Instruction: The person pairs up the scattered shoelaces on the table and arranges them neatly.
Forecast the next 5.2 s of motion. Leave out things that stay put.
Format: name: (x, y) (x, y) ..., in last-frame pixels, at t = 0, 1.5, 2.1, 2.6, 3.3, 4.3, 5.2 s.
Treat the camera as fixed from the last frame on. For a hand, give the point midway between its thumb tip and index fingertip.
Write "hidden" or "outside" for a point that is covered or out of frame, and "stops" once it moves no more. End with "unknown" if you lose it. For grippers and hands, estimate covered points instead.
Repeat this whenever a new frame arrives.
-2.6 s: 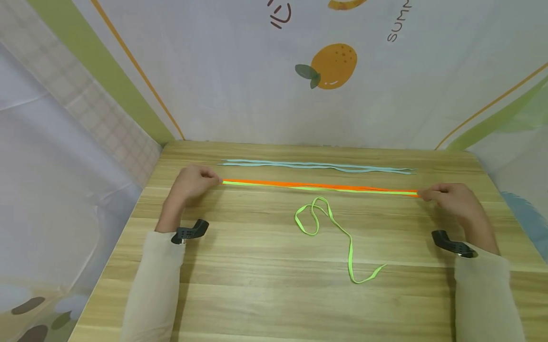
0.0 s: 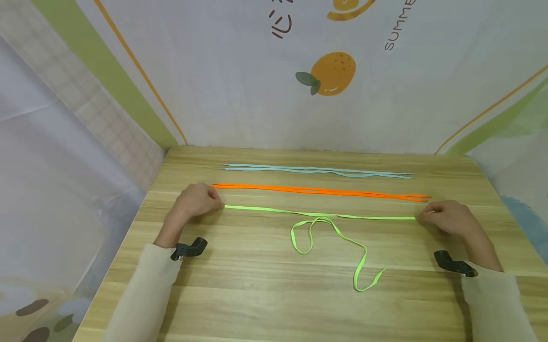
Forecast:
neon green shoelace: (332, 224) (332, 224) (333, 223) (334, 224) (327, 231) (319, 225) (324, 223)
left hand: (216, 205) (263, 220) (291, 243) (290, 245) (269, 235) (232, 219) (220, 218)
right hand: (419, 217) (382, 230) (358, 250) (359, 253) (369, 243) (385, 235) (420, 229)

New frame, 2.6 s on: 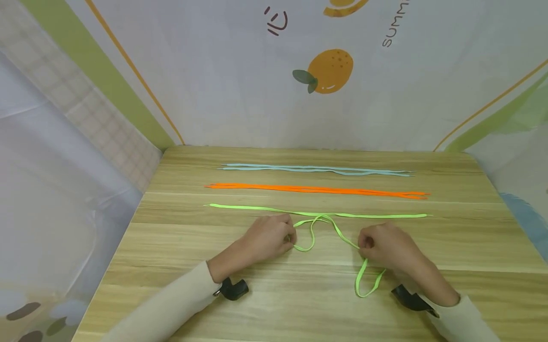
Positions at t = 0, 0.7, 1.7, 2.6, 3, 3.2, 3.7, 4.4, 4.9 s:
neon green shoelace: (332, 223) (326, 231) (318, 225) (322, 223) (321, 223) (322, 224) (320, 223) (317, 217) (317, 218)
left hand: (289, 245) (268, 236) (229, 219) (218, 219) (212, 217) (208, 218) (201, 217) (198, 210) (200, 211)
right hand: (359, 252) (368, 242) (384, 234) (419, 228) (429, 229) (434, 231) (437, 228) (433, 223) (432, 221)

